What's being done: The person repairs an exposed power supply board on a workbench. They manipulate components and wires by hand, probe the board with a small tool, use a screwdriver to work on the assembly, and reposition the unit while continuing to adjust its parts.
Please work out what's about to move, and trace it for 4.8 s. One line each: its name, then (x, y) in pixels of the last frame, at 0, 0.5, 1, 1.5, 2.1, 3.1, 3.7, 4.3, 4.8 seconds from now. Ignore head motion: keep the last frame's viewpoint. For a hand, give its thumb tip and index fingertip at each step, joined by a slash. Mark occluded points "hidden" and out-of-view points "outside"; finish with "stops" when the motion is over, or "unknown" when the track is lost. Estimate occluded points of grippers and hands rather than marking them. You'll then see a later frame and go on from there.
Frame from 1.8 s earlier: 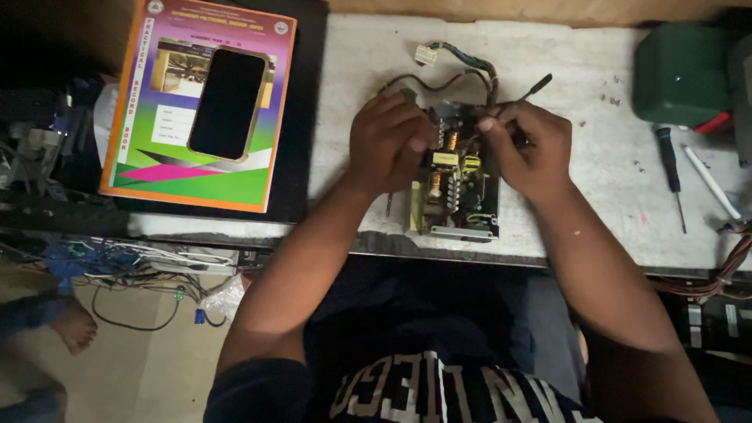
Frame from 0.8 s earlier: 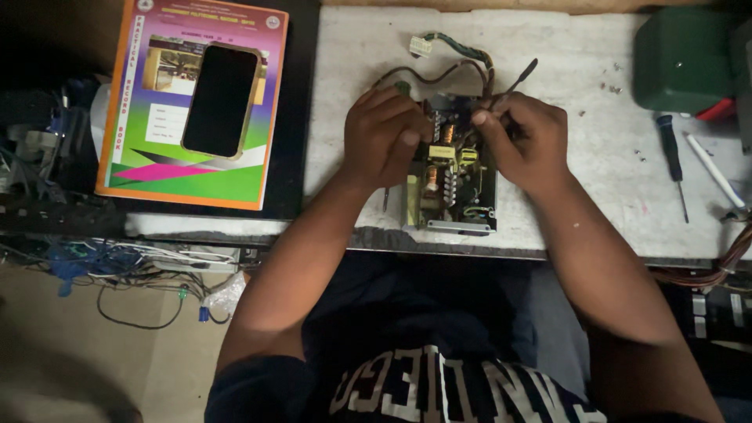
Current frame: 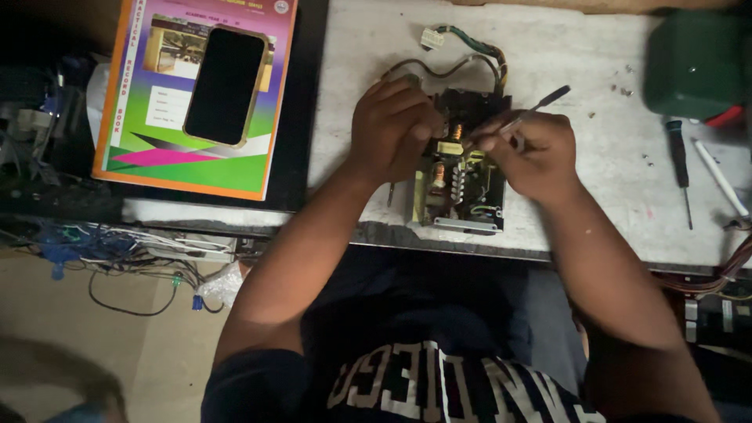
thin metal spudger: (517, 119) (504, 128) (498, 116) (466, 96) (492, 108) (467, 82) (490, 115) (486, 132) (467, 122)
left hand: (434, 124)/(431, 127) (440, 124)/(430, 129) (436, 124)/(430, 131) (440, 125)/(432, 132) (441, 126)/(431, 130) (474, 78)/(463, 44) (481, 142)/(478, 130) (480, 154)/(466, 140) (475, 129)/(454, 120)
right hand: (484, 137)/(490, 143) (480, 142)/(482, 152) (475, 143)/(471, 144) (457, 118)/(448, 119) (465, 135)/(474, 138) (464, 125)/(455, 127) (485, 135)/(483, 133) (499, 132)/(507, 90) (484, 80)/(472, 90)

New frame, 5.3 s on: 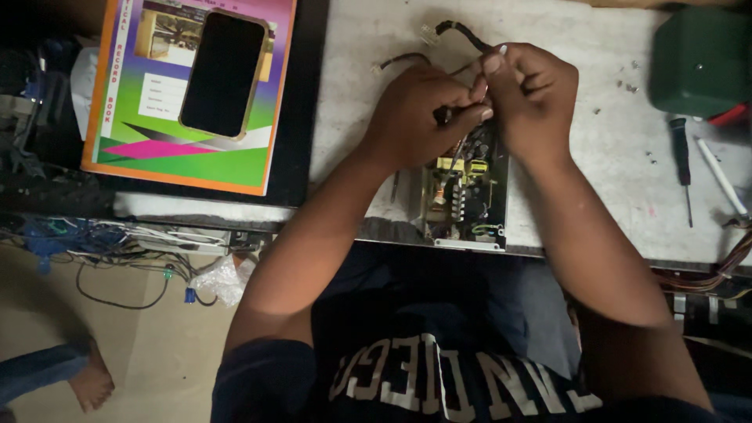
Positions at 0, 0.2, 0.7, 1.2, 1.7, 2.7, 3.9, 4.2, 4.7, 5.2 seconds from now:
thin metal spudger: (474, 115) (475, 118) (476, 118) (468, 126) (469, 129) (479, 120) (516, 85) (666, 84) (645, 160) (640, 160)
left hand: (484, 117)/(463, 114) (487, 116)/(469, 111) (474, 95)/(462, 98) (476, 103)/(463, 104) (482, 111)/(469, 110) (469, 102)/(463, 100) (472, 106)/(468, 103) (470, 94)/(465, 95) (468, 86)/(460, 87) (445, 64)/(445, 57)
right hand: (493, 56)/(483, 81) (497, 52)/(482, 73) (502, 51)/(488, 61) (489, 56)/(496, 87) (485, 60)/(489, 76) (500, 62)/(503, 83) (578, 30)/(563, 51) outside/(710, 27) (620, 115)/(638, 120) (502, 127)/(504, 102)

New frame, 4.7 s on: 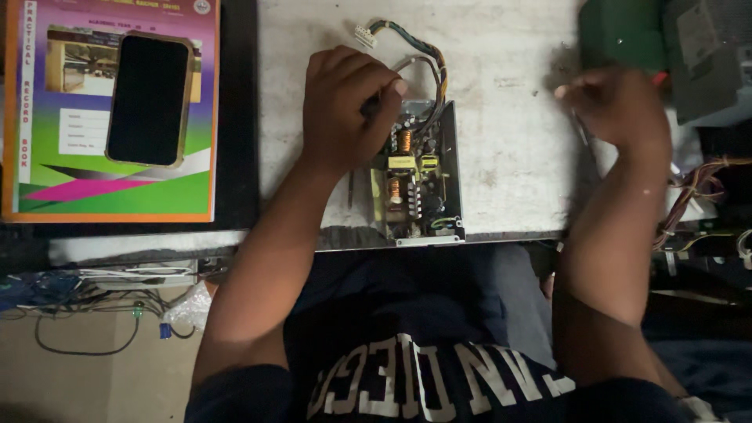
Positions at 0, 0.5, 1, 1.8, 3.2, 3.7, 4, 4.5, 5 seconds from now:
open power supply unit with wires: (418, 173) (418, 173) (415, 168) (414, 151) (414, 151) (412, 150) (411, 149) (409, 149) (419, 145)
left hand: (400, 87)/(393, 88) (375, 67)/(373, 60) (370, 65)/(368, 76) (368, 70)/(371, 75) (371, 66)/(368, 69) (371, 69)/(368, 70) (368, 64)/(367, 66) (361, 56)/(359, 54) (369, 50)/(366, 48)
right hand: (556, 95)/(572, 98) (442, 122)/(441, 98) (429, 111)/(424, 93) (435, 91)/(427, 78) (436, 105)/(443, 69) (432, 100)/(443, 64) (428, 86)/(440, 69) (425, 78)/(439, 70) (438, 69)/(450, 64)

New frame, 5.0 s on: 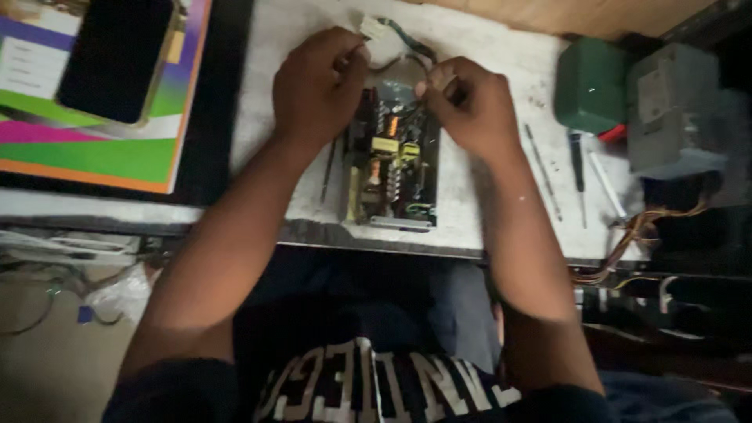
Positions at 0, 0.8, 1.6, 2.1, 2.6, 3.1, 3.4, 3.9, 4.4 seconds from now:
open power supply unit with wires: (395, 157) (381, 155) (379, 157) (378, 159) (384, 156) stops
green-handled screwdriver: (329, 167) (329, 167) (329, 167) (329, 167) (313, 143) (306, 93) (319, 102) (300, 163) (300, 163)
left hand: (361, 57)/(359, 54) (328, 55)/(330, 48) (327, 84)/(344, 57) (321, 91)/(336, 71) (322, 79)/(324, 35) (318, 32)/(305, 19) (332, 57)/(327, 11) (329, 82)/(336, 47) (336, 56)/(339, 41)
right hand: (423, 89)/(435, 86) (408, 87)/(421, 86) (397, 93)/(408, 93) (403, 99)/(406, 99) (406, 90)/(415, 100) (405, 90)/(413, 98) (401, 92)/(410, 101) (403, 122)/(394, 116) (403, 146)/(389, 141)

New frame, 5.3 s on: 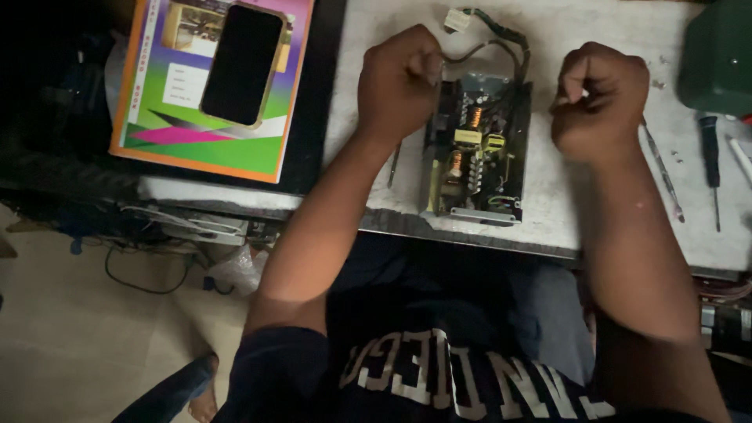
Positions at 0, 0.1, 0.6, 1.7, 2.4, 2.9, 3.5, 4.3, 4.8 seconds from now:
left hand: (424, 64)/(429, 60) (419, 63)/(422, 59) (342, 59)/(339, 60) (429, 79)/(414, 46) (425, 89)/(423, 45) (424, 91)/(421, 58) (425, 94)/(426, 63) (427, 96)/(429, 65) (428, 89)/(427, 61)
right hand: (565, 97)/(570, 103) (559, 93)/(552, 97) (542, 89)/(525, 95) (547, 95)/(525, 96) (522, 75)/(530, 59) (514, 74)/(520, 57) (510, 85)/(514, 65) (687, 129)/(692, 126) (677, 169)/(687, 160)

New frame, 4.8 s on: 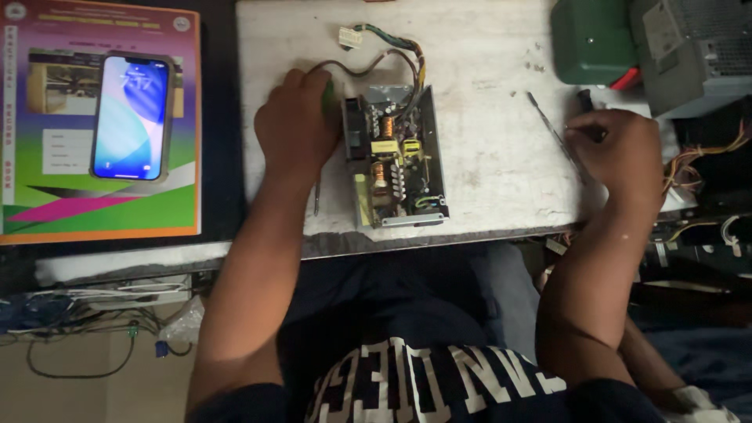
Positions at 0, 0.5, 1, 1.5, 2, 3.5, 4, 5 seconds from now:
green-handled screwdriver: (322, 148) (322, 148) (322, 148) (322, 148) (322, 148) (286, 70) (306, 72) (314, 73)
left hand: (335, 102)/(327, 77) (332, 106)/(325, 80) (328, 99)/(329, 79) (331, 78)/(333, 66) (350, 90)/(358, 77) (264, 65)/(200, 24) (286, 68)/(246, 33) (302, 73)/(265, 33)
right hand: (571, 135)/(576, 125) (570, 104)/(568, 102) (434, 53)/(436, 46) (424, 78)/(422, 69) (418, 102)/(415, 93) (415, 108)/(412, 97) (412, 103)/(409, 91) (413, 98)/(408, 91)

